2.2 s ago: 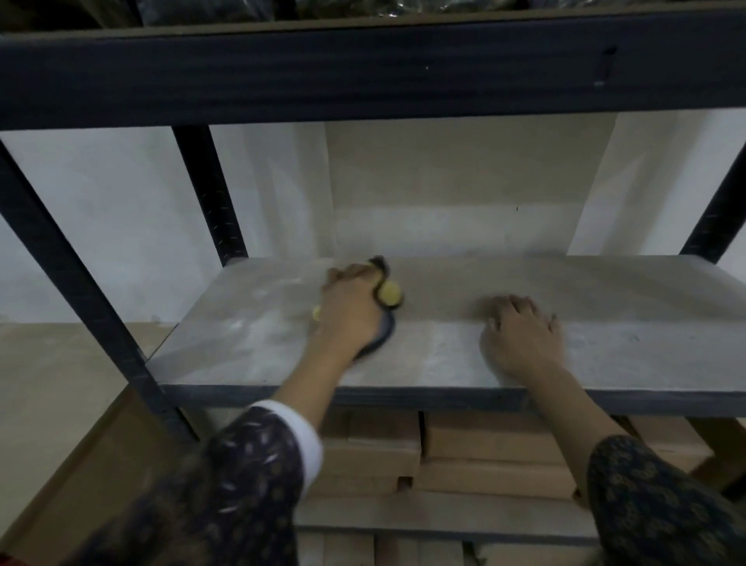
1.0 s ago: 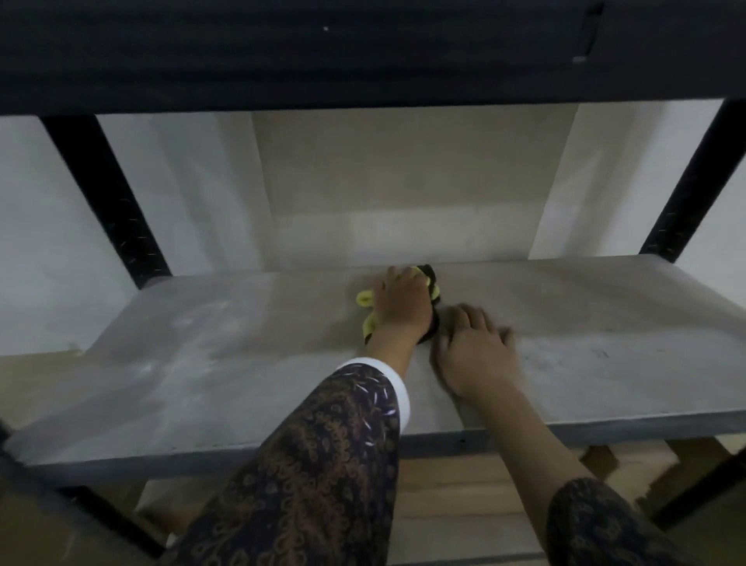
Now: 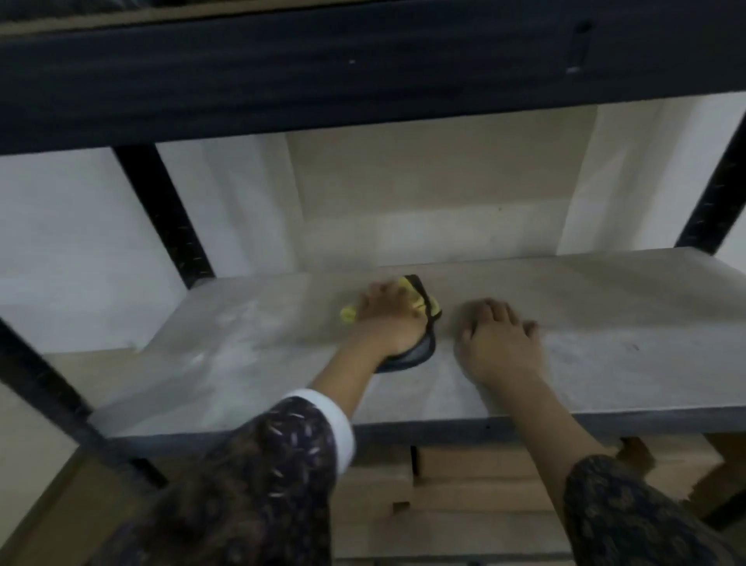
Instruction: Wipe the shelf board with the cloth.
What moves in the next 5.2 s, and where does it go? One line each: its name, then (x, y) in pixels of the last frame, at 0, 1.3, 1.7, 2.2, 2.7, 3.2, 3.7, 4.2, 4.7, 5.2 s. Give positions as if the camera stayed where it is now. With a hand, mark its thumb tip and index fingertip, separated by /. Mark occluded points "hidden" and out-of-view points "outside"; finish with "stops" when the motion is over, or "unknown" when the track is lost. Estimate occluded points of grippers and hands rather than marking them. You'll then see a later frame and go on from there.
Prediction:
yellow and gray cloth: (400, 320) (215, 366) (196, 340) (166, 343) (255, 313) (292, 295) (277, 286) (175, 315) (159, 347) (238, 304)
left hand: (416, 306)/(407, 295) (223, 379)/(221, 345) (199, 356)/(197, 326) (177, 348)/(166, 326) (263, 328)/(264, 304) (297, 300)/(302, 277) (284, 288)/(284, 276) (185, 318)/(179, 300) (169, 343)/(171, 338) (231, 286)/(237, 285)
right hand: (466, 324)/(478, 305) (377, 352)/(403, 327) (379, 352)/(403, 329) (383, 352)/(407, 330) (374, 333)/(385, 311) (372, 319)/(379, 303) (375, 320)/(380, 298) (374, 321)/(380, 299) (372, 320)/(379, 301) (259, 285)/(259, 262)

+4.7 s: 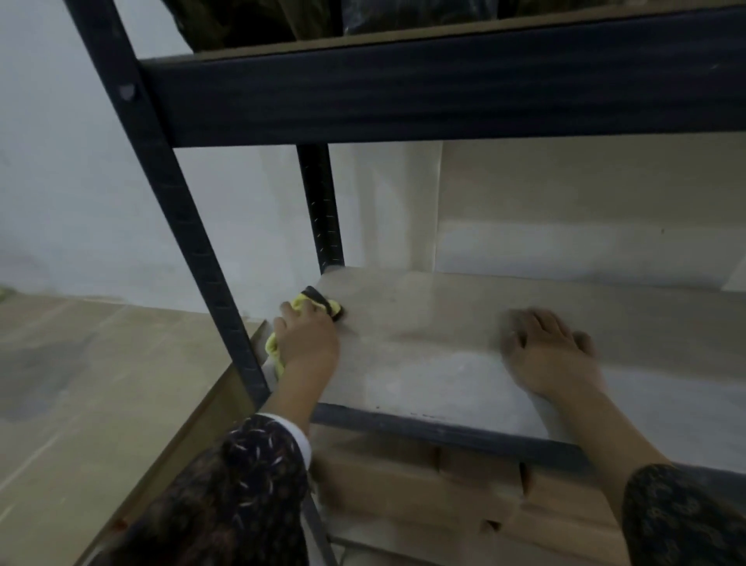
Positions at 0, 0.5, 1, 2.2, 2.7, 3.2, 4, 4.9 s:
yellow and gray cloth: (305, 323) (391, 295) (413, 346) (328, 280) (318, 323) (355, 296) (308, 355) (308, 331)
left hand: (316, 320)/(313, 317) (391, 277)/(390, 277) (293, 339)/(285, 304) (250, 305)/(235, 295) stops
right hand: (511, 331)/(514, 312) (429, 281)/(426, 259) (396, 339)/(424, 318) (322, 284)/(325, 254) (275, 351)/(281, 323) (349, 293)/(361, 279) (266, 347)/(256, 352) (260, 342)/(256, 343)

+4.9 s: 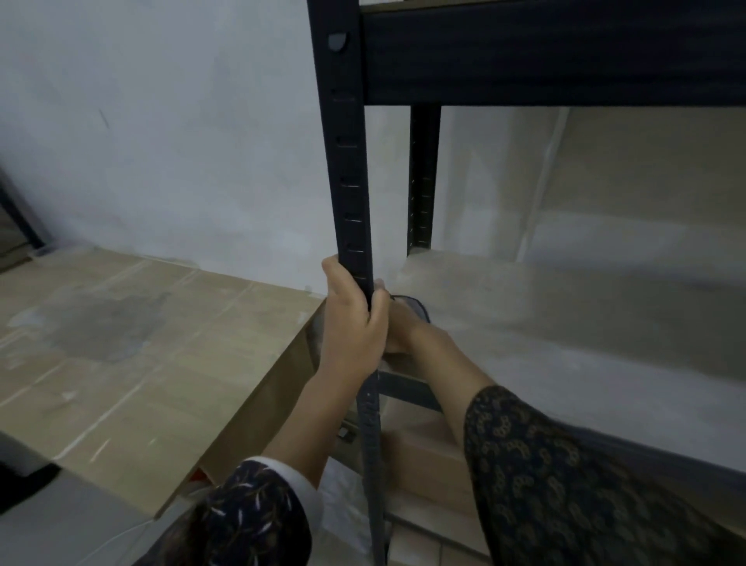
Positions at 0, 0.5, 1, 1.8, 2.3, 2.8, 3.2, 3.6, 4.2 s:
yellow and gray cloth: (407, 313) (486, 297) (407, 285) (415, 331) (483, 349) (451, 385) (565, 352) (473, 392) (588, 343)
right hand: (361, 319)/(353, 319) (456, 295)/(481, 280) (374, 288)/(384, 280) (391, 341)/(380, 324) (482, 335)/(469, 331) (459, 389)/(441, 370) (553, 337)/(560, 329) (478, 393)/(469, 379) (539, 325)/(566, 307)

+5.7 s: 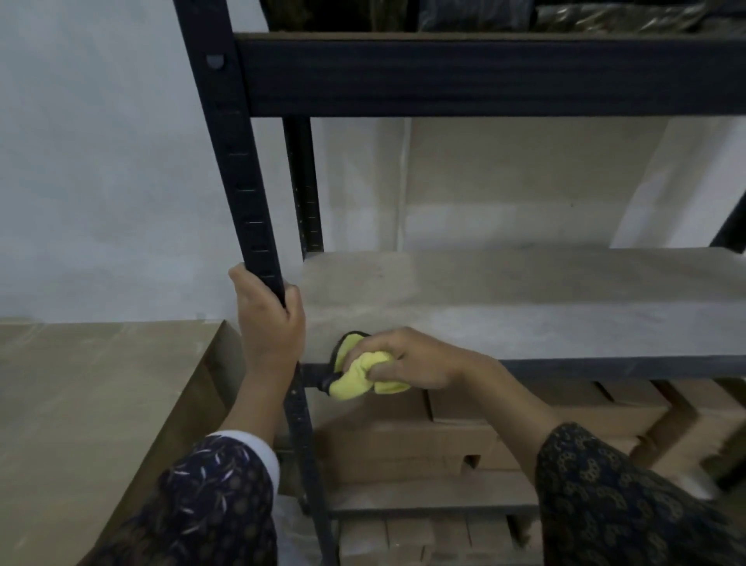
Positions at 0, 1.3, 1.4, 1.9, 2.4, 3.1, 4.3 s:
yellow and gray cloth: (364, 368) (460, 317) (423, 320) (569, 316) (406, 286) (575, 298) (608, 320)
left hand: (286, 277)/(262, 265) (336, 304)/(301, 278) (376, 314)/(370, 290) (382, 301)/(371, 304) (367, 304)/(369, 313) (377, 306)/(371, 308) (422, 304)/(415, 302)
right hand: (370, 370)/(347, 363) (453, 325)/(446, 305) (407, 333)/(398, 307) (551, 312)/(553, 302) (380, 298)/(382, 289) (540, 285)/(563, 273) (606, 301)/(602, 281)

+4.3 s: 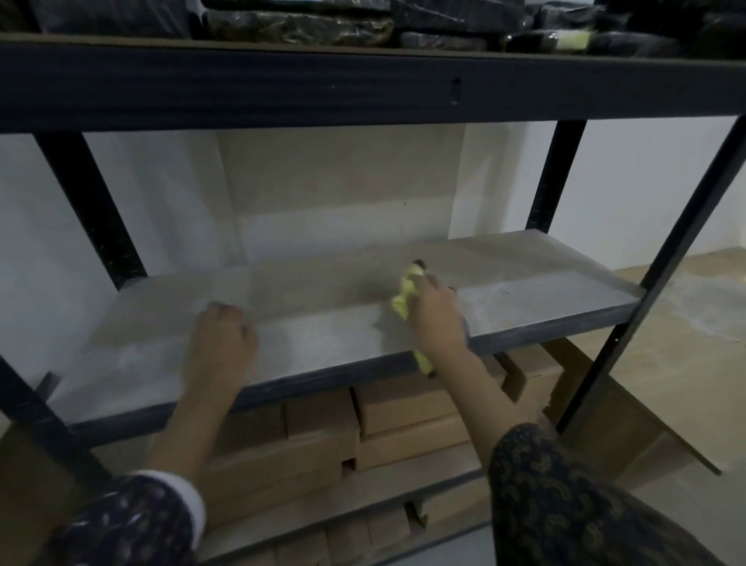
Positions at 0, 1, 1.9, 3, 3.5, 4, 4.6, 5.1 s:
yellow and gray cloth: (418, 313) (426, 290) (449, 266) (556, 315) (481, 292) (455, 305) (432, 270) (514, 280)
left hand: (239, 325)/(235, 323) (327, 309)/(328, 308) (324, 313)/(328, 312) (337, 308)/(332, 318) (472, 275)/(469, 269) (504, 286)/(463, 268) (454, 251)/(440, 248) (546, 272)/(536, 265)
right hand: (412, 295)/(412, 276) (423, 275)/(419, 263) (419, 263)/(432, 250) (534, 314)/(535, 303) (524, 251)/(508, 240) (580, 267)/(574, 266) (575, 267)/(570, 269) (596, 264)/(593, 241)

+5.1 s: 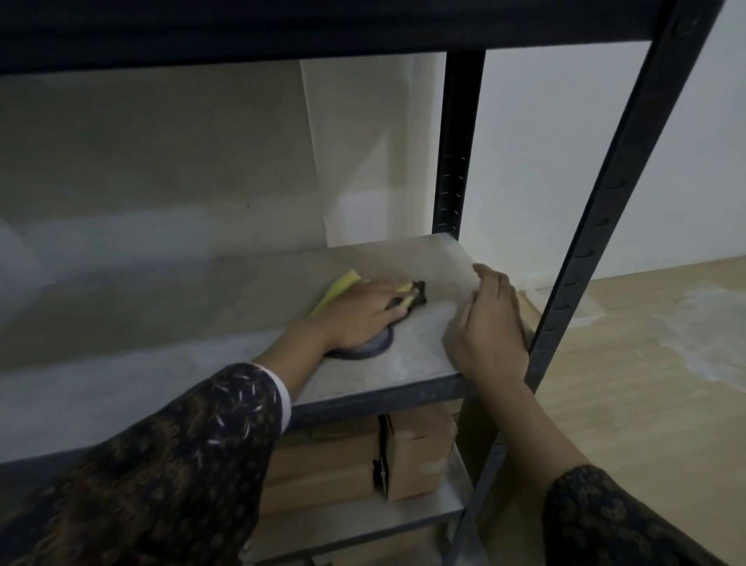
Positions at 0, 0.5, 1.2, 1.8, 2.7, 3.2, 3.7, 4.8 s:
yellow and gray cloth: (366, 316) (291, 363) (278, 365) (382, 336) (402, 375) (365, 264) (458, 294) (360, 385)
left hand: (405, 308)/(407, 294) (312, 335)/(332, 314) (307, 329)/(314, 316) (404, 292)/(415, 284) (432, 358)/(460, 350) (386, 240)/(374, 249) (494, 282)/(493, 276) (393, 355)/(396, 351)
right hand: (471, 301)/(475, 264) (476, 300)/(479, 271) (484, 339)/(473, 313) (534, 304)/(551, 291) (532, 305)/(551, 283) (531, 311)/(545, 313) (528, 312)/(546, 305) (537, 305)/(552, 310)

